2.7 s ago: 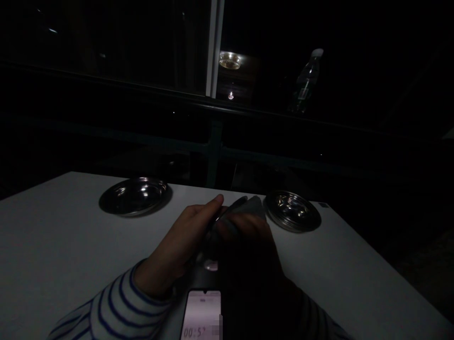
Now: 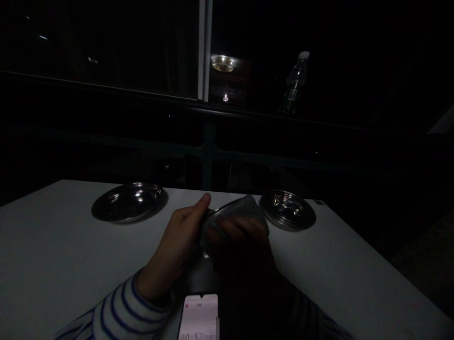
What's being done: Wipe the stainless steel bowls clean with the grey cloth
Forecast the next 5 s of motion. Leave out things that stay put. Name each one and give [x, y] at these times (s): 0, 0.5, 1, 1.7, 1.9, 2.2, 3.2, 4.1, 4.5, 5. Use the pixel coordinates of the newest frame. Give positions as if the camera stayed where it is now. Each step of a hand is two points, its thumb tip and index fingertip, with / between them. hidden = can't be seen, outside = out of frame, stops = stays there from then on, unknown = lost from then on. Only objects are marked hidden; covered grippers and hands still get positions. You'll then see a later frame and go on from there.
grey cloth: [238, 213] [245, 207] [246, 208] [247, 210] [241, 213] [245, 208] [235, 214] [245, 216] [247, 213] [245, 209]
left hand: [215, 196]/[215, 225] [216, 196]/[219, 227] [223, 208]/[227, 216] [221, 203]/[218, 224] [217, 199]/[213, 229] [219, 198]/[215, 228] [223, 206]/[225, 220] [215, 200]/[218, 219] [219, 202]/[220, 223] [222, 203]/[216, 227]
right hand: [222, 248]/[216, 228] [233, 232]/[230, 212] [244, 226]/[236, 208] [239, 229]/[233, 212] [223, 251]/[216, 230] [236, 230]/[233, 209] [217, 253]/[208, 234] [219, 257]/[212, 242] [231, 250]/[226, 231] [238, 235]/[233, 218]

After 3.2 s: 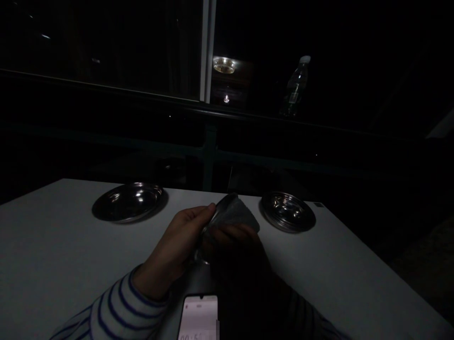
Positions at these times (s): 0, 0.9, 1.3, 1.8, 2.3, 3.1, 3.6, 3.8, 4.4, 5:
stainless steel bowl: [219, 228] [220, 226] [223, 227] [226, 228] [228, 229] [225, 230] [222, 230] [222, 226] stops
grey cloth: [236, 215] [245, 217] [248, 214] [246, 210] [246, 214] [245, 213] [243, 213] stops
left hand: [224, 207]/[225, 221] [216, 201]/[219, 220] [220, 203]/[221, 223] [224, 204]/[217, 228] [224, 205]/[218, 228] [223, 206]/[221, 222] [221, 203]/[221, 222] [220, 202]/[221, 221] [215, 199]/[218, 216] [220, 201]/[220, 222]
right hand: [217, 253]/[209, 234] [220, 258]/[213, 242] [232, 250]/[227, 232] [239, 236]/[234, 219] [244, 224]/[237, 210] [240, 227]/[235, 211] [235, 234]/[231, 216] [224, 250]/[217, 232] [236, 234]/[232, 216] [223, 251]/[214, 234]

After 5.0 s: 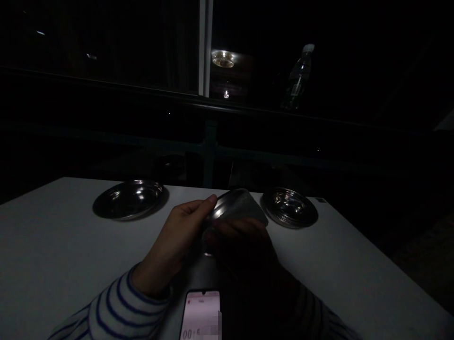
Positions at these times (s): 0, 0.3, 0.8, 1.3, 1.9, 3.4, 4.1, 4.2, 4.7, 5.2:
grey cloth: [243, 211] [244, 207] [241, 214] [245, 207] [245, 210] [241, 204] [242, 207] [243, 204] stops
right hand: [225, 248]/[216, 231] [231, 239]/[224, 220] [223, 248]/[214, 231] [229, 241]/[225, 224] [229, 240]/[225, 219] [244, 230]/[233, 224] [222, 245]/[217, 223] [226, 241]/[220, 221] [240, 225]/[234, 207] [233, 233]/[230, 215]

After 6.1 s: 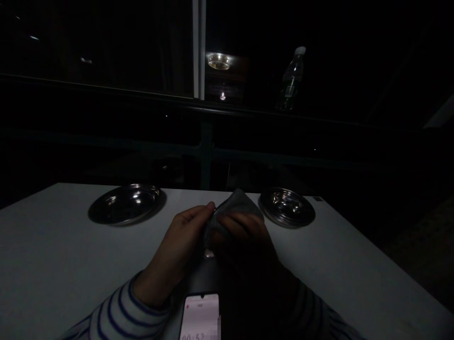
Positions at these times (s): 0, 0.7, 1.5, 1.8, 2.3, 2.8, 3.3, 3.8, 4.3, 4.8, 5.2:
left hand: [221, 205]/[224, 219] [221, 204]/[217, 225] [219, 203]/[216, 222] [221, 204]/[216, 219] [214, 200]/[212, 218] [215, 201]/[211, 224] [215, 201]/[213, 231] [214, 200]/[226, 221] [219, 207]/[227, 209] [215, 201]/[216, 218] [215, 201]/[214, 221]
right hand: [223, 245]/[217, 229] [220, 246]/[215, 227] [223, 248]/[218, 230] [236, 230]/[232, 216] [230, 241]/[224, 225] [228, 249]/[220, 233] [234, 239]/[229, 221] [233, 232]/[227, 216] [212, 258]/[203, 247] [223, 249]/[214, 233] [228, 243]/[221, 225]

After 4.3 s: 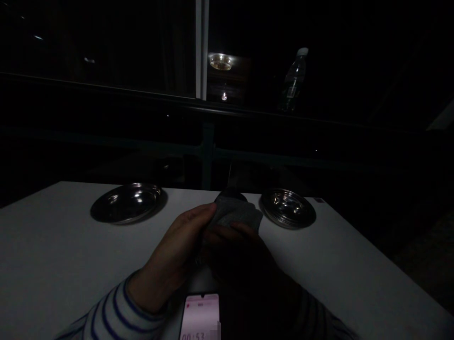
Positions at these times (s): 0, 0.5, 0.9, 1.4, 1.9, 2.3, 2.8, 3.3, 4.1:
grey cloth: [236, 213] [239, 208] [244, 206] [247, 207] [246, 208] [244, 209] [246, 205] [254, 202] [247, 202]
left hand: [220, 207]/[228, 209] [216, 200]/[217, 218] [217, 200]/[215, 220] [217, 200]/[215, 222] [214, 198]/[215, 219] [219, 203]/[213, 227] [219, 205]/[216, 228] [224, 210]/[228, 218] [219, 204]/[222, 217]
right hand: [213, 257]/[203, 246] [224, 249]/[215, 232] [229, 243]/[222, 225] [229, 246]/[223, 230] [223, 250]/[218, 232] [224, 247]/[215, 230] [225, 245]/[219, 225] [249, 215]/[244, 201] [241, 223]/[234, 210]

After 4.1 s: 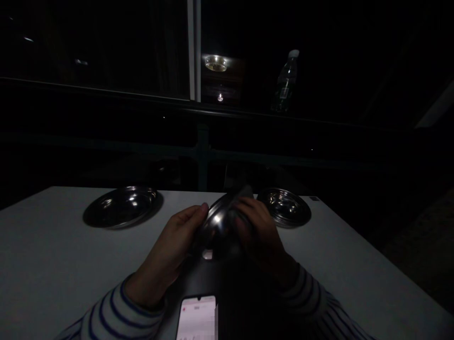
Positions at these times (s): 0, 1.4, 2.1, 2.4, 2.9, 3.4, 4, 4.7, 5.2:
grey cloth: [241, 203] [245, 205] [239, 202] [240, 201] [245, 201] [235, 202] [239, 200] [229, 211] [229, 210]
left hand: [213, 206]/[216, 219] [212, 204]/[208, 224] [212, 205]/[210, 222] [212, 205]/[212, 220] [216, 209]/[224, 218] [214, 209]/[219, 218] [214, 208]/[216, 220] [214, 207]/[216, 217] [208, 206]/[216, 209]
right hand: [236, 225]/[229, 211] [237, 225]/[232, 208] [230, 233]/[226, 211] [235, 228]/[229, 208] [244, 216]/[240, 198] [229, 235]/[222, 218] [239, 224]/[229, 208] [214, 256]/[208, 231] [216, 257]/[205, 238]

